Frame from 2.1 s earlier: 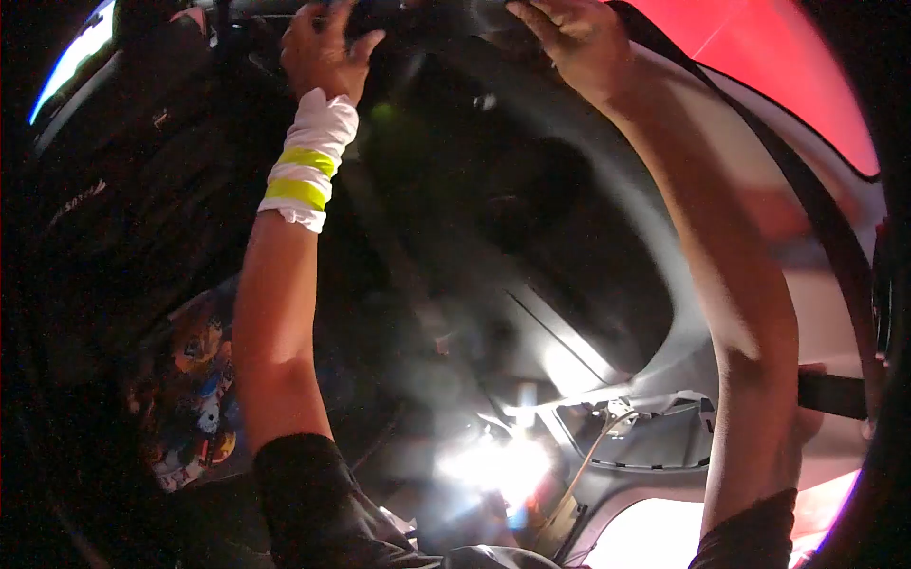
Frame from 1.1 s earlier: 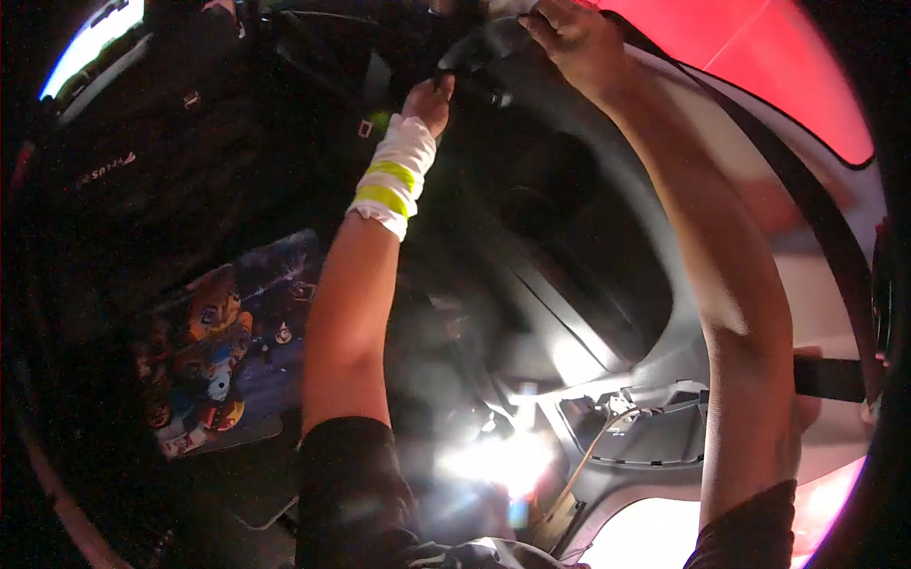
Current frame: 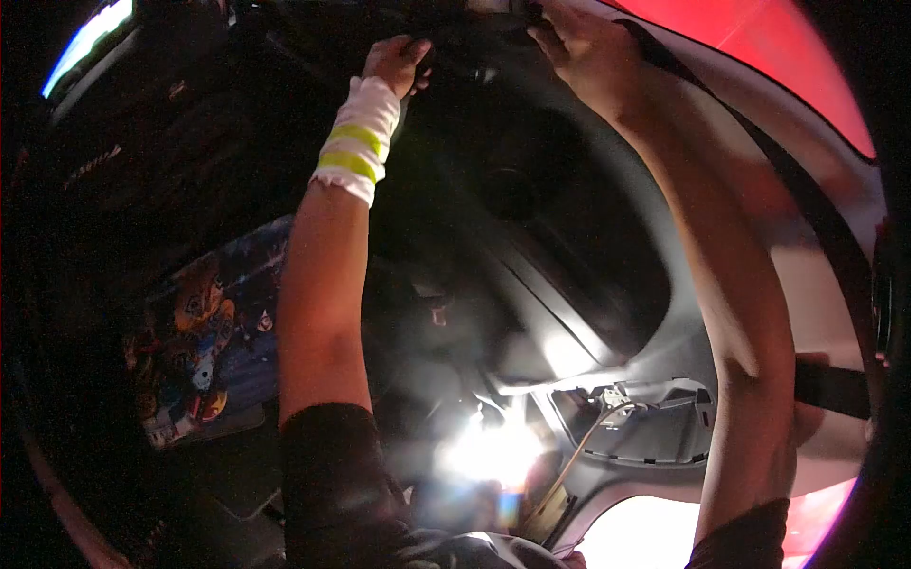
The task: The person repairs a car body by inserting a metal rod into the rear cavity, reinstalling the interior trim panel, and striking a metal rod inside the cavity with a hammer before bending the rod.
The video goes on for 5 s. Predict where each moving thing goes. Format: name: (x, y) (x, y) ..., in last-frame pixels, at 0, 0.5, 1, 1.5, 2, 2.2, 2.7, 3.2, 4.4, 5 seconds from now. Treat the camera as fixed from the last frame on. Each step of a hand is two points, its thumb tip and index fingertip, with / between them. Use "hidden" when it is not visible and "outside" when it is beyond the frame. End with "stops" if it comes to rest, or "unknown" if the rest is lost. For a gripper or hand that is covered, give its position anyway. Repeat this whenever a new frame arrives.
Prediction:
left hand: (430, 42)/(425, 48) (436, 64)/(430, 64) (432, 61)/(425, 55) (424, 48)/(425, 48) (433, 47)/(421, 39) (429, 39)/(422, 31) (429, 39)/(430, 46) (430, 65)/(432, 60) (455, 112)/(429, 95) (410, 364)/(402, 336)
right hand: (545, 26)/(550, 12) (556, 15)/(545, 16) (549, 45)/(547, 16) (555, 24)/(560, 5) (542, 29)/(551, 17) (538, 29)/(547, 14) (536, 15)/(545, 29) (555, 2)/(553, 37) (548, 48)/(525, 13) (555, 451)/(558, 423)

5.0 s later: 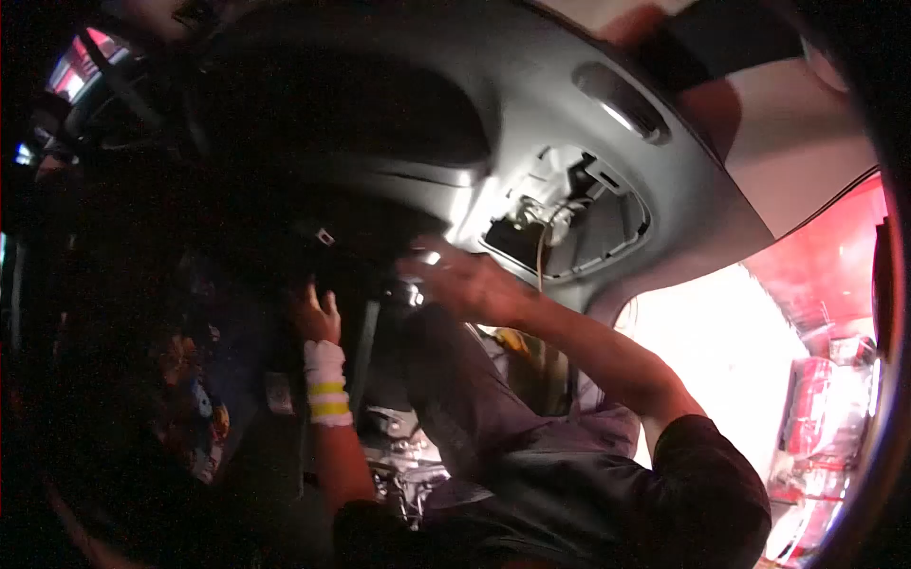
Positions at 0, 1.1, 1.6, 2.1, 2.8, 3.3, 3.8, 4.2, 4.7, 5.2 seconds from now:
ball-peen hammer: hidden (529, 296) (529, 296) (529, 296) (529, 296) (530, 299) (674, 317) (718, 374) (675, 416) (679, 410)
long hooked metal rod: (541, 277) (541, 277) (541, 277) (541, 277) (541, 277) (541, 277) (541, 277) (541, 277) (541, 277) (506, 327)
left hand: (331, 292)/(312, 276) (792, 239)/(795, 198) (754, 199)/(723, 193) (768, 241)/(745, 220) (573, 323)/(566, 318) (539, 314)/(536, 309) (673, 324)/(668, 319) (725, 370)/(721, 367) (537, 325)/(529, 319) (502, 331)/(497, 324)
right hand: (440, 292)/(408, 266) (674, 396)/(670, 391) (672, 403)/(667, 400) (681, 430)/(677, 426) (660, 393)/(658, 387) (645, 392)/(642, 388) (672, 364)/(680, 346) (694, 393)/(695, 388) (662, 442)/(659, 444) (667, 437)/(662, 439)

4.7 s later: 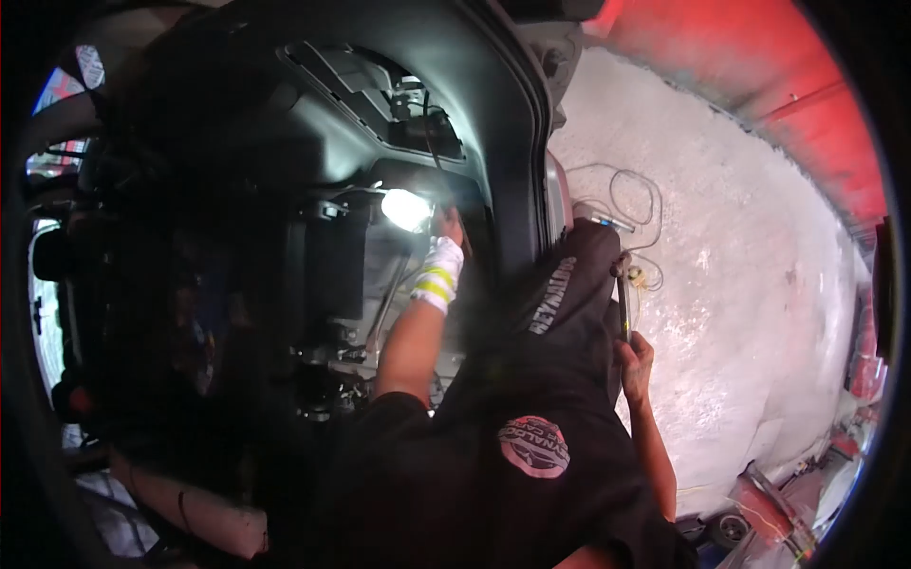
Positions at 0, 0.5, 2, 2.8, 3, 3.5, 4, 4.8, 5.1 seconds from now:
ball-peen hammer: (623, 302) (618, 291) (662, 225) (584, 194) (583, 188) (578, 191) (597, 209) (655, 239) (656, 238)
long hooked metal rod: (433, 168) (416, 213) (403, 261) (403, 246) (405, 248) (412, 241) (403, 242) (371, 234) (371, 257)
left hand: (450, 206)/(446, 202) (418, 219)/(417, 214) (396, 223)/(400, 225) (399, 222)/(413, 227) (401, 225)/(414, 227) (406, 222)/(417, 220) (404, 217)/(410, 222) (371, 215)/(383, 213) (376, 222)/(385, 221)
right hand: (620, 341)/(618, 344) (620, 333)/(617, 336) (659, 259)/(657, 263) (604, 232)/(604, 237) (605, 228)/(605, 233) (603, 230)/(602, 234) (613, 252)/(610, 258) (647, 278)/(644, 281) (649, 275)/(646, 280)

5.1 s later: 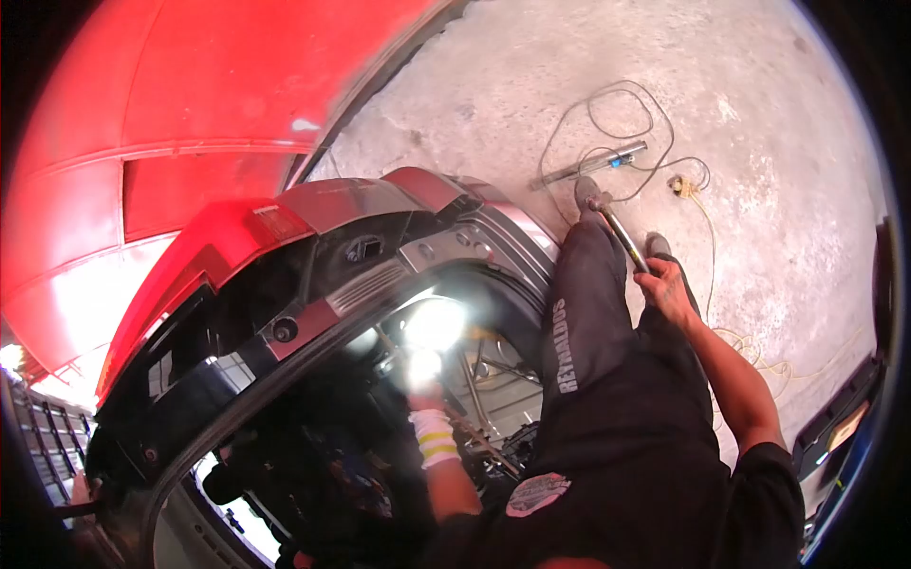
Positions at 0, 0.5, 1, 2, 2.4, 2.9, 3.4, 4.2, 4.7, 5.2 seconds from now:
ball-peen hammer: (622, 236) (596, 228) (559, 278) (336, 371) (335, 355) (332, 358) (364, 359) (385, 370) (398, 365) (423, 365)
long hooked metal rod: (424, 394) (435, 387) (437, 387) (436, 375) (446, 354) (454, 346) (449, 346) (447, 359) (441, 370) (441, 376)
left hand: (410, 371)/(416, 363) (414, 372)/(422, 366) (421, 373)/(429, 365) (417, 366)/(428, 364) (435, 351)/(442, 347) (444, 340)/(450, 338) (435, 339)/(441, 334) (437, 351)/(442, 346) (422, 364)/(429, 352) (424, 365)/(432, 364)
right hand: (640, 277)/(641, 281) (621, 269)/(619, 266) (598, 312)/(598, 297) (336, 364)/(336, 356) (332, 349)/(331, 342) (342, 354)/(347, 348) (382, 355)/(373, 349) (416, 377)/(394, 368) (432, 379)/(417, 364) (464, 372)/(440, 359)

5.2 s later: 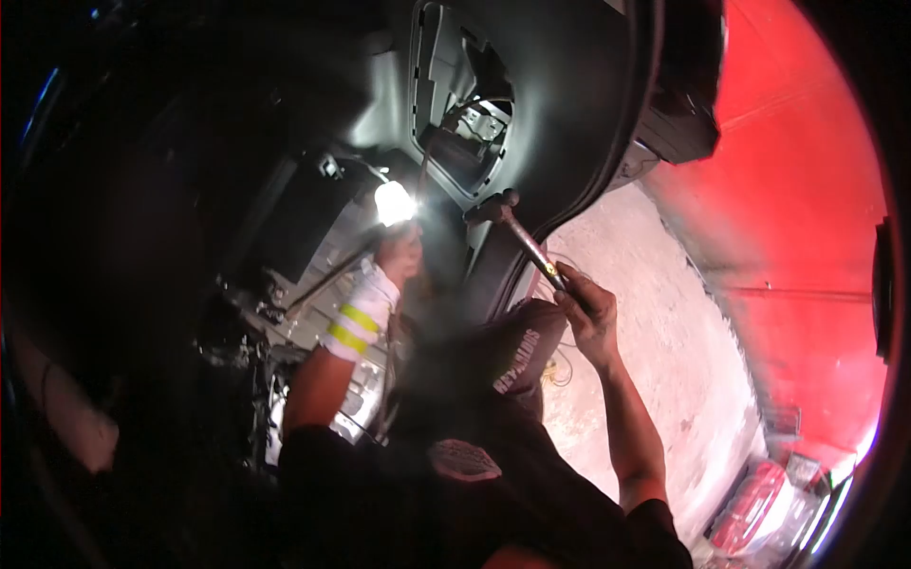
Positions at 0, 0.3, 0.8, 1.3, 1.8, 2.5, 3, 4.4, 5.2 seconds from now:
ball-peen hammer: (530, 248) (616, 312) (653, 297) (462, 212) (462, 193) (495, 236) (486, 213) (586, 336) (401, 319)
long hooked metal rod: (406, 249) (408, 258) (404, 250) (421, 256) (421, 241) (420, 241) (423, 248) (388, 229) (418, 237)
left hand: (412, 224)/(417, 234) (415, 232)/(417, 240) (415, 243)/(417, 240) (423, 231)/(422, 230) (421, 216)/(428, 225) (424, 214)/(430, 233) (426, 227)/(432, 239) (406, 200)/(411, 201) (422, 209)/(428, 214)
right hand: (563, 295)/(561, 267) (635, 355)/(637, 331) (658, 336)/(656, 316) (487, 250)/(488, 246) (482, 231)/(484, 228) (500, 273)/(506, 272) (496, 257)/(495, 251) (582, 380)/(585, 365) (379, 377)/(389, 363)

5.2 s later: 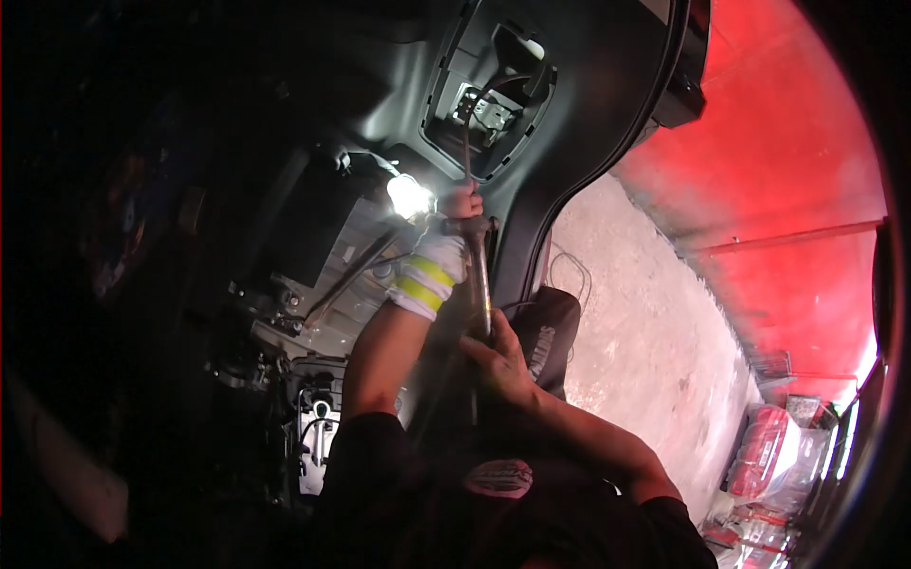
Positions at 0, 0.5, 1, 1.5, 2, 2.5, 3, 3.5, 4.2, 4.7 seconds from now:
ball-peen hammer: (480, 277) (529, 284) (580, 305) (547, 290) (460, 273) (486, 273) (566, 279) (556, 287) (542, 274) (550, 273)
long hooked metal rod: (468, 206) (479, 225) (523, 227) (510, 200) (457, 179) (448, 165) (435, 162) (431, 152) (449, 147) (444, 157)
left hand: (472, 179)/(476, 184) (468, 188)/(478, 198) (511, 196)/(521, 210) (505, 156)/(515, 176) (457, 140)/(475, 148) (453, 123)/(464, 131) (445, 117)/(458, 124) (438, 117)/(439, 111) (454, 114)/(458, 111) (450, 129)/(456, 125)
right hand: (465, 341)/(473, 325) (519, 351)/(525, 322) (577, 358)/(581, 331) (532, 353)/(541, 324) (441, 334)/(449, 309) (467, 328)/(476, 307) (546, 319)/(554, 307) (541, 324)/(546, 313) (534, 314)/(536, 300) (540, 309)/(541, 296)

